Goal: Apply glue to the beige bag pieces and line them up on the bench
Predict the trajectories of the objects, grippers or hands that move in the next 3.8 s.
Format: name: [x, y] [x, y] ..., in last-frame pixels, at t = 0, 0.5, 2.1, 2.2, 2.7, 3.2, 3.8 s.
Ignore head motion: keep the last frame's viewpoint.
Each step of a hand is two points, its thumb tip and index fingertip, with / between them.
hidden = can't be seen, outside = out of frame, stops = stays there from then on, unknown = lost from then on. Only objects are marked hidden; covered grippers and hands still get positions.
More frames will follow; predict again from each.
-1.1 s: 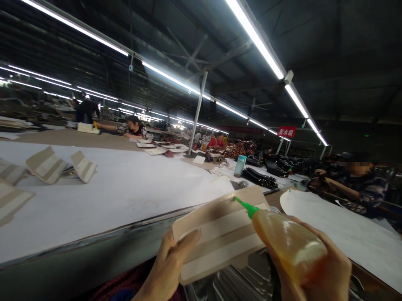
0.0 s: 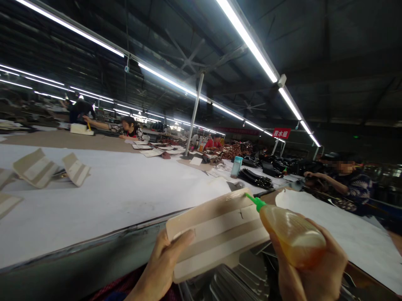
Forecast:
glue bottle with green nozzle: [291, 234] [292, 232] hidden hidden [278, 223] [273, 216] [256, 209]
beige striped bag piece: [217, 233] [218, 235] hidden hidden hidden hidden [39, 205]
beige striped bag piece: hidden hidden [282, 236] [282, 236] [262, 231] [249, 218] [218, 221]

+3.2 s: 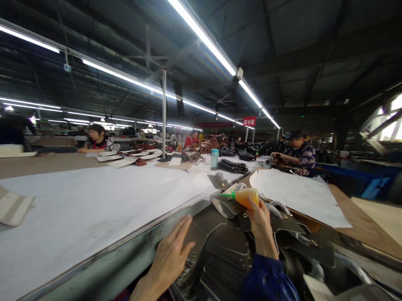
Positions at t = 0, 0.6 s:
glue bottle with green nozzle: [246, 197] [229, 196]
beige striped bag piece: [229, 205] [199, 216]
left hand: [190, 239]/[192, 218] [191, 224]/[193, 228]
right hand: [251, 194]/[249, 193] [233, 191]/[227, 190]

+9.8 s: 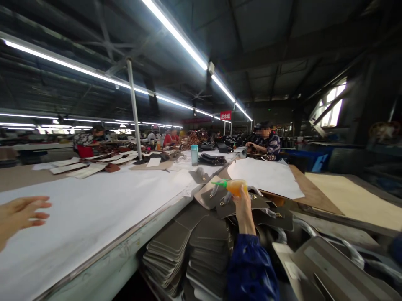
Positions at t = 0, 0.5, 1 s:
glue bottle with green nozzle: [236, 187] [243, 184] [191, 200]
beige striped bag piece: [234, 203] [200, 209] [169, 240]
right hand: [244, 184]/[241, 183] [255, 182]/[232, 171] [198, 192]/[177, 191]

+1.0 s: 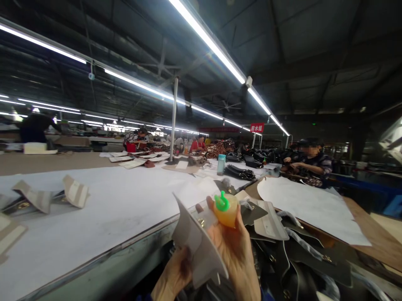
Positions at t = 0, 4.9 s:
glue bottle with green nozzle: [227, 210] [223, 222]
beige striped bag piece: [198, 242] [189, 227]
left hand: [190, 239]/[193, 236] [173, 229]/[176, 220]
right hand: [235, 204]/[213, 197] [207, 229]/[220, 208]

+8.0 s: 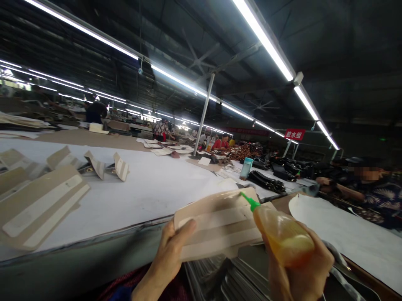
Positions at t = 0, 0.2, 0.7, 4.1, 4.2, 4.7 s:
glue bottle with green nozzle: [284, 236] [288, 237] [295, 236] hidden hidden [329, 241]
beige striped bag piece: [218, 224] [220, 226] [221, 226] [88, 189] [90, 187] [93, 195]
left hand: [198, 219]/[199, 214] [199, 220]/[199, 210] [197, 219]/[196, 207] [83, 196]/[74, 188] [91, 199]/[71, 190] unknown

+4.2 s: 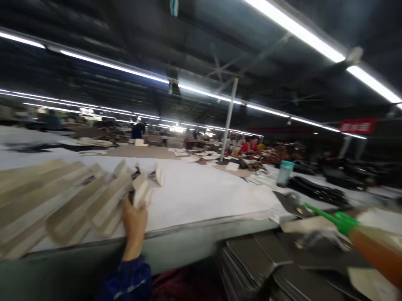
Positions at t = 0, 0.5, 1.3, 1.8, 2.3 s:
glue bottle with green nozzle: hidden outside [326, 252] [341, 244] [277, 242]
gray-backed bag piece with wrapped handle: hidden [318, 251] [314, 254] [298, 246] [244, 259]

